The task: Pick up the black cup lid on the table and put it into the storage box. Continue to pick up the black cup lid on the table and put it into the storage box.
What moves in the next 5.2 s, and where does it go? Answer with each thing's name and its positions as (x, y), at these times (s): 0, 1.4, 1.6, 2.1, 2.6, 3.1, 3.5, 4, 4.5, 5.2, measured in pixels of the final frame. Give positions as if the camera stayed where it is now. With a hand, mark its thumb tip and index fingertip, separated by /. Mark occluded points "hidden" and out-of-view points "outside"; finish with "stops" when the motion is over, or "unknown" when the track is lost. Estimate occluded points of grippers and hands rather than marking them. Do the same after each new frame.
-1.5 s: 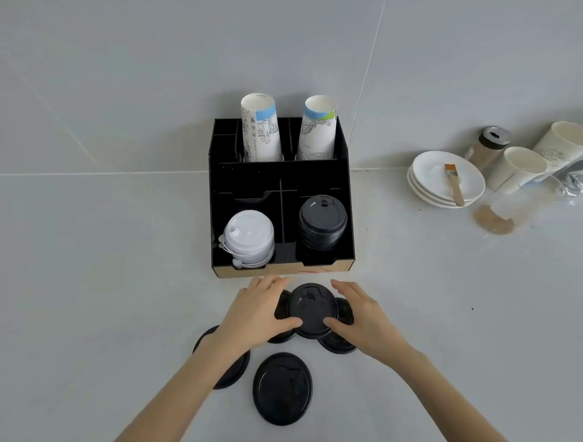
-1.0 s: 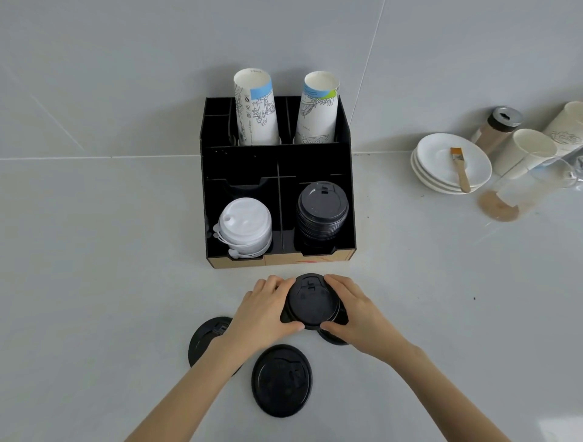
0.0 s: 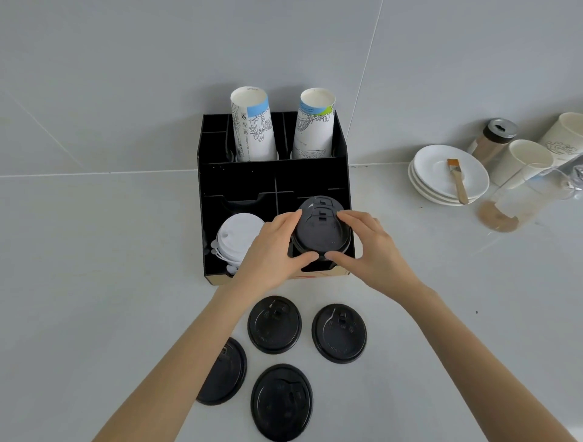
black cup lid: (322, 231) (321, 215) (321, 215) (321, 215) (321, 215) (321, 215) (321, 215) hidden hidden hidden
black cup lid: (274, 324) (274, 324) (274, 324) (274, 324) (273, 323) (293, 297) (310, 255) (320, 214) stops
left hand: (317, 249)/(302, 203) (311, 233)/(302, 199) (298, 246)/(290, 212) (269, 318)/(262, 282) (265, 325)/(260, 293) (285, 318)/(277, 267) (301, 274)/(291, 228) (311, 231)/(302, 193) stops
right hand: (326, 249)/(337, 208) (323, 233)/(337, 200) (316, 252)/(324, 216) (281, 333)/(290, 289) (279, 336)/(285, 294) (308, 315)/(305, 269) (329, 273)/(326, 231) (333, 232)/(336, 196) (335, 228)/(338, 198) (334, 233)/(341, 204)

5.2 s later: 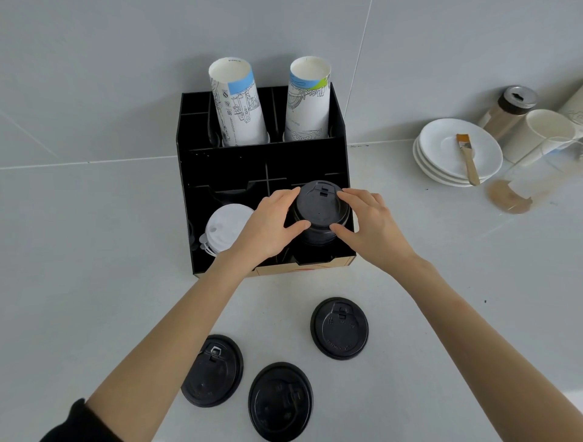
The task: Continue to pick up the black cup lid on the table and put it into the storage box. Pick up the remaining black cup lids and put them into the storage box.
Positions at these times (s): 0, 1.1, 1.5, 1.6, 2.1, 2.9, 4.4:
black cup lid: (339, 328) (339, 328) (339, 330) (339, 330) (333, 316) (325, 228) (320, 203)
left hand: (308, 220)/(298, 182) (317, 296)/(313, 255) (326, 342)/(319, 293) (326, 345)/(321, 298) (324, 333)/(318, 283) (311, 249)/(301, 198) (301, 227)/(293, 186)
right hand: (333, 224)/(339, 191) (352, 308)/(356, 265) (346, 354)/(354, 301) (345, 353)/(352, 301) (339, 340)/(347, 290) (333, 254)/(345, 204) (324, 228)/(338, 184)

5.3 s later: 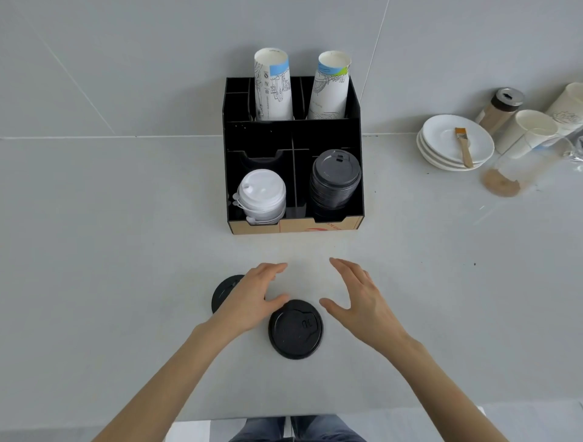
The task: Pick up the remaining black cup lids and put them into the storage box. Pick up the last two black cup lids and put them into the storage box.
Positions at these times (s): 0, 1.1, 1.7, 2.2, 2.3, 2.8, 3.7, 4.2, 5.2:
black cup lid: (295, 329) (297, 322) (314, 300) (328, 253) (330, 245) (336, 195) (338, 165) stops
left hand: (291, 290)/(289, 257) (288, 311)/(286, 286) (300, 300)/(298, 272) (321, 269)/(313, 225) (323, 262)/(315, 215) (330, 208)/(318, 165) (332, 177)/(317, 146) (332, 179)/(317, 148) (237, 250)/(231, 227)
right hand: (320, 294)/(329, 253) (310, 333)/(315, 300) (337, 293)/(335, 273) (353, 240)/(348, 230) (355, 230)/(350, 222) (359, 179)/(356, 172) (353, 159)/(356, 146) (351, 164)/(358, 146) (280, 252)/(278, 232)

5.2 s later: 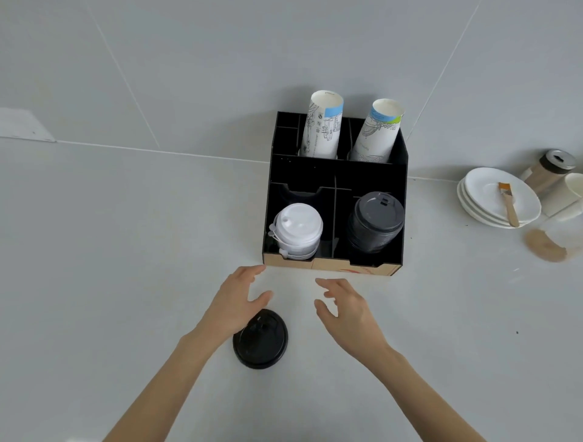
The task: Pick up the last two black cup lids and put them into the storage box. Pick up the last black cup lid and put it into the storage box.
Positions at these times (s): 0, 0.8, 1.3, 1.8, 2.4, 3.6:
black cup lid: (261, 338) (258, 338) (272, 331) (313, 296) (363, 236) (383, 209)
left hand: (271, 287)/(267, 260) (249, 329)/(247, 304) (256, 326)/(262, 300) (300, 295)/(301, 265) (359, 252)/(348, 205) (380, 224)/(366, 188)
right hand: (317, 296)/(315, 273) (276, 333)/(277, 318) (294, 325)/(292, 310) (336, 288)/(332, 275) (386, 229)/(383, 218) (403, 207)/(402, 197)

